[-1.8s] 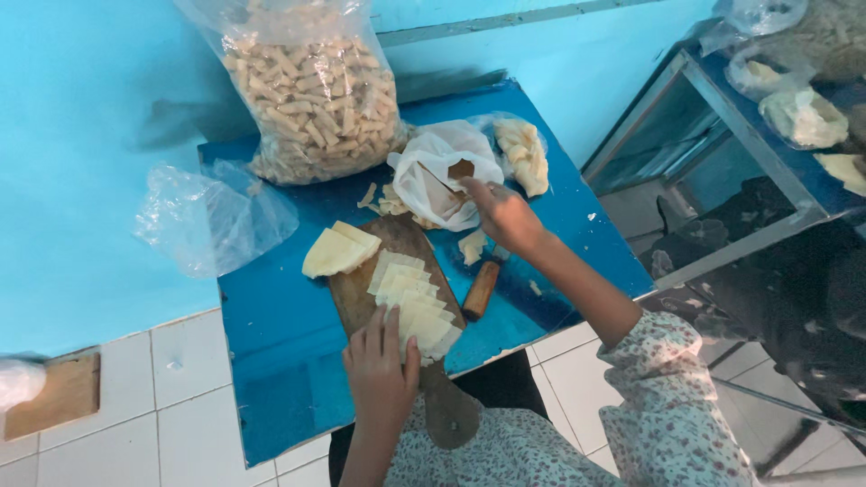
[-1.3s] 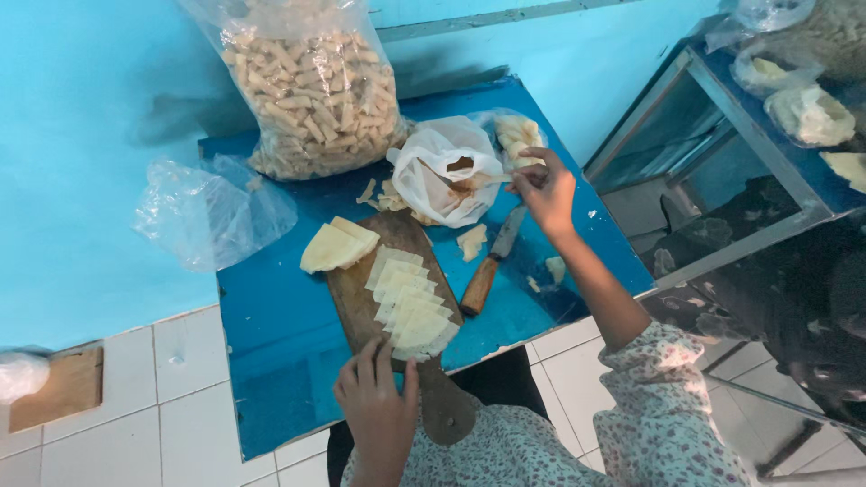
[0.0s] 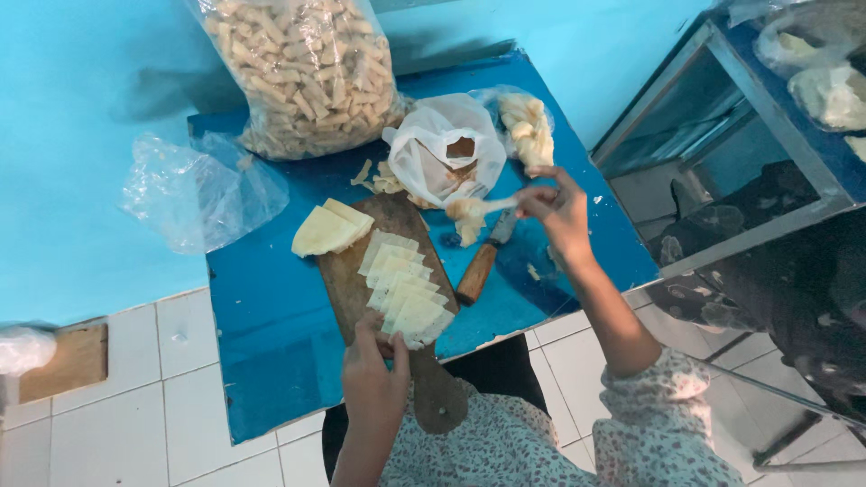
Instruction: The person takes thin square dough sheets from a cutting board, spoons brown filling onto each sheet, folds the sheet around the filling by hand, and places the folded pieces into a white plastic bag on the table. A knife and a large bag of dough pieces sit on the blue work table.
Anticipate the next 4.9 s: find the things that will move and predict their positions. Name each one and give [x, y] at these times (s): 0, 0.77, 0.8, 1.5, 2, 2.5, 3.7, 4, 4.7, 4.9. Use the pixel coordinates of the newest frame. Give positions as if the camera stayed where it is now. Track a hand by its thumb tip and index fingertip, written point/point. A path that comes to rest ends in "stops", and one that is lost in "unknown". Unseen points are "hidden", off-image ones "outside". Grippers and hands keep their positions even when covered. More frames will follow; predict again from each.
small white plastic spoon: [484, 207] [436, 321] [436, 322] [498, 193] hidden hidden hidden hidden hidden hidden
left hand: [399, 338]/[381, 316] [400, 341]/[383, 318] [400, 340]/[383, 318] [409, 339]/[400, 322] [416, 341]/[413, 322] [423, 342]/[419, 326] [418, 336]/[416, 326] [414, 338]/[414, 326] [414, 337]/[410, 328] [409, 332]/[410, 323]
right hand: [519, 198]/[529, 169] [491, 327]/[490, 325] [491, 329]/[490, 327] [533, 206]/[556, 184] [460, 335]/[478, 297] [444, 332]/[456, 316] [430, 342]/[427, 318] [427, 329]/[419, 299] [429, 323]/[415, 289] [429, 321]/[415, 289]

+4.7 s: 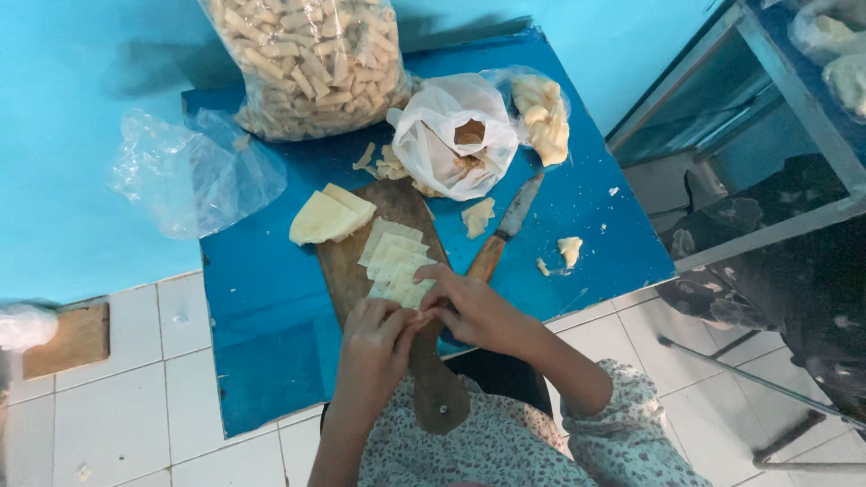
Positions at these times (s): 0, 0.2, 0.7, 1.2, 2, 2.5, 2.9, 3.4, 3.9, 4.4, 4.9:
small white plastic spoon: hidden hidden hidden hidden hidden hidden hidden [484, 170] [483, 157] [490, 163] [488, 153]
thin square dough sheet: [422, 315] [422, 315] [420, 312] [418, 308] [409, 291] [415, 277] outside hidden hidden hidden hidden
left hand: [416, 328]/[412, 319] [411, 323]/[412, 314] [413, 317]/[409, 310] [412, 318]/[407, 307] [398, 301]/[393, 284] [420, 291]/[387, 253] [395, 294]/[369, 266] [420, 339]/[398, 329] [418, 327]/[400, 309] [412, 325]/[396, 305] [407, 326]/[393, 305]
right hand: [431, 314]/[417, 279] [432, 312]/[418, 279] [425, 315]/[413, 284] [423, 312]/[410, 283] [428, 298]/[419, 282] [432, 288]/[428, 236] outside [493, 198]/[500, 170] [497, 157]/[504, 133] [514, 153]/[529, 136] [501, 145]/[516, 128]

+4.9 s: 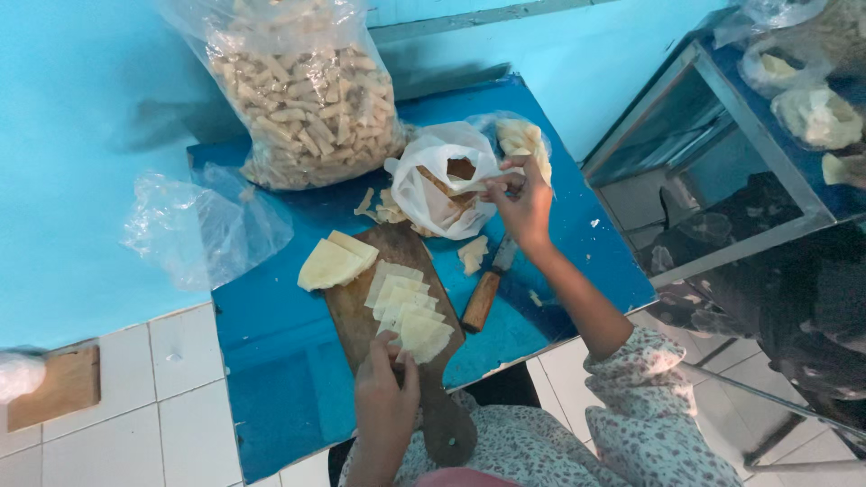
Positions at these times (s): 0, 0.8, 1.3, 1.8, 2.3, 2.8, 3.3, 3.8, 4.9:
small white plastic spoon: [476, 187] [452, 316] [437, 341] [481, 193] [475, 196] stops
left hand: [408, 357]/[393, 337] [408, 357]/[390, 335] [411, 355]/[392, 333] [416, 355]/[401, 335] [423, 357]/[413, 343] [428, 360]/[426, 348] [428, 360]/[423, 344] [431, 378]/[425, 353] [419, 358]/[416, 347]
right hand: [489, 179]/[501, 164] [482, 295]/[493, 275] [484, 349]/[486, 357] [504, 200]/[509, 185] [447, 345]/[451, 314] [445, 346]/[448, 312] [437, 360]/[443, 337] [439, 361]/[437, 336] [433, 353]/[423, 325]

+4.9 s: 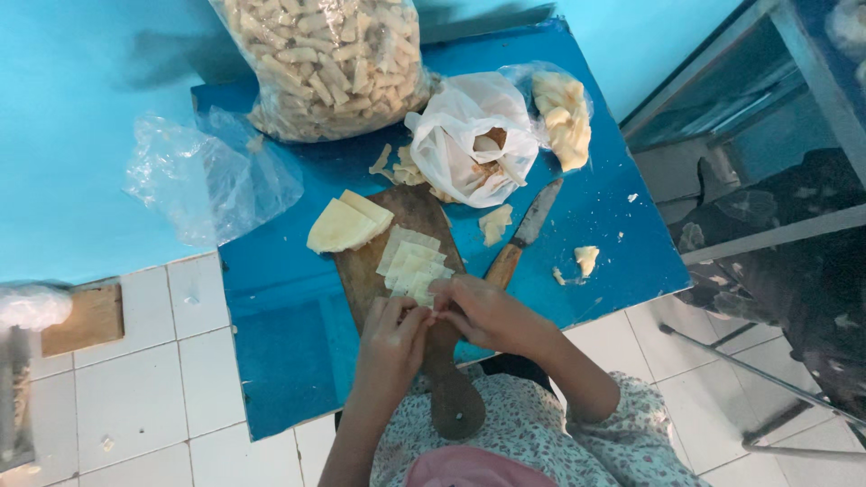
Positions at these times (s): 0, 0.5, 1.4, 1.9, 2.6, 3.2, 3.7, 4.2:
thin square dough sheet: [433, 313] [426, 308] [422, 303] [414, 290] [423, 260] [443, 240] hidden hidden
thin square dough sheet: hidden hidden hidden hidden [424, 288] [441, 274] [436, 302] [436, 289]
left hand: [428, 324]/[426, 314] [420, 314]/[423, 308] [420, 320]/[415, 305] [414, 304]/[407, 286] [417, 298]/[401, 275] [434, 291]/[421, 285] [434, 311]/[419, 309] [423, 300]/[417, 293]
right hand: [443, 320]/[435, 291] [448, 304]/[425, 271] [441, 308]/[423, 291] [442, 313]/[427, 293] [433, 268]/[437, 237] [452, 236]/[455, 190] [403, 28]/outside [446, 286]/[455, 252]

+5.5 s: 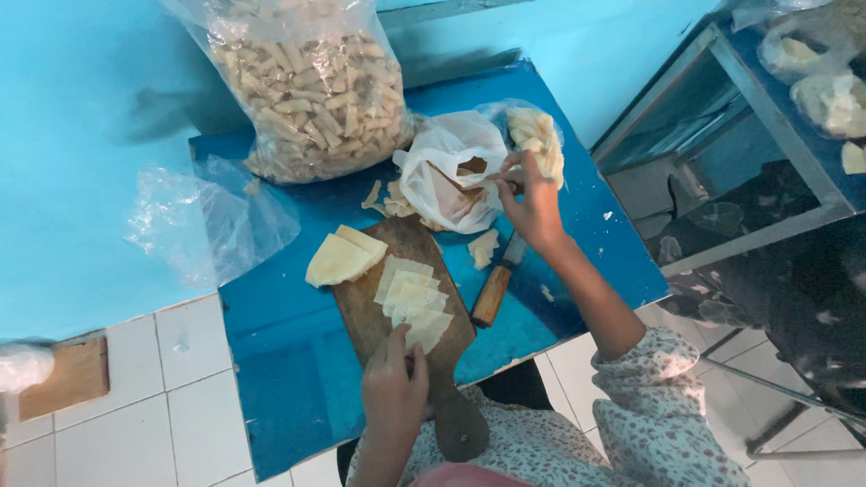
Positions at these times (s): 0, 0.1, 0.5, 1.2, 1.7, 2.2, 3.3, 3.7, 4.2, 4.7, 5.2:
small white plastic spoon: [483, 176] [488, 175] [483, 233] [437, 328] [480, 247] [512, 221] stops
left hand: [417, 347]/[408, 327] [416, 348]/[406, 326] [411, 349]/[398, 326] [406, 346]/[391, 320] [407, 344]/[399, 323] [428, 342]/[419, 331] [432, 342]/[426, 333] [434, 344]/[429, 338] [433, 348]/[425, 334] [426, 357]/[427, 338] [430, 359]/[424, 344]
right hand: [500, 180]/[508, 165] [508, 176]/[520, 161] [517, 225]/[530, 208] [487, 339]/[468, 329] [513, 261]/[521, 255] [460, 318]/[460, 292] [444, 344]/[450, 319] [445, 341]/[456, 314] [443, 348]/[448, 327] [448, 352]/[446, 318] [444, 351]/[436, 337]

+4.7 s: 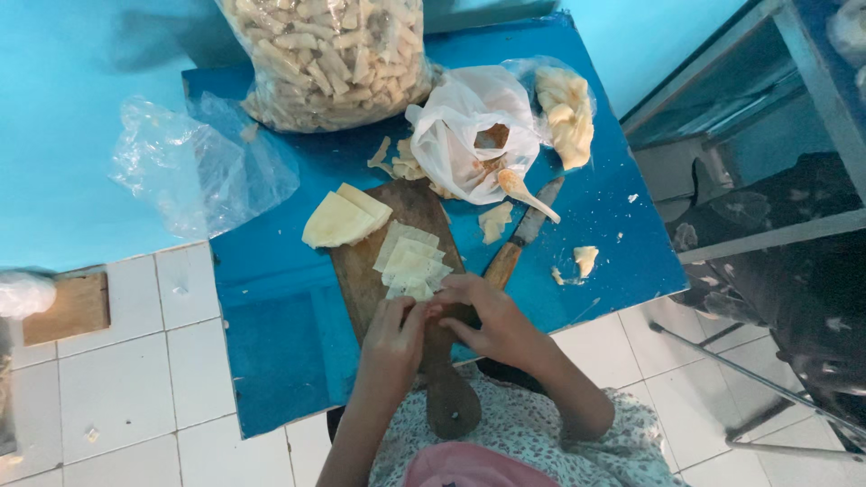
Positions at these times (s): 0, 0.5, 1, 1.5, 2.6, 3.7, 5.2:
thin square dough sheet: [429, 307] [427, 312] [424, 314] [427, 315] [419, 306] [413, 285] hidden
left hand: [422, 326]/[425, 307] [426, 329]/[421, 313] [419, 322]/[419, 313] [424, 331]/[423, 318] [416, 312]/[414, 305] [408, 301]/[399, 272] [423, 295]/[405, 273]
right hand: [445, 323]/[446, 289] [441, 321]/[435, 308] [439, 315]/[429, 282] [440, 321]/[440, 293] [433, 313]/[427, 286] [436, 294]/[426, 271] unknown

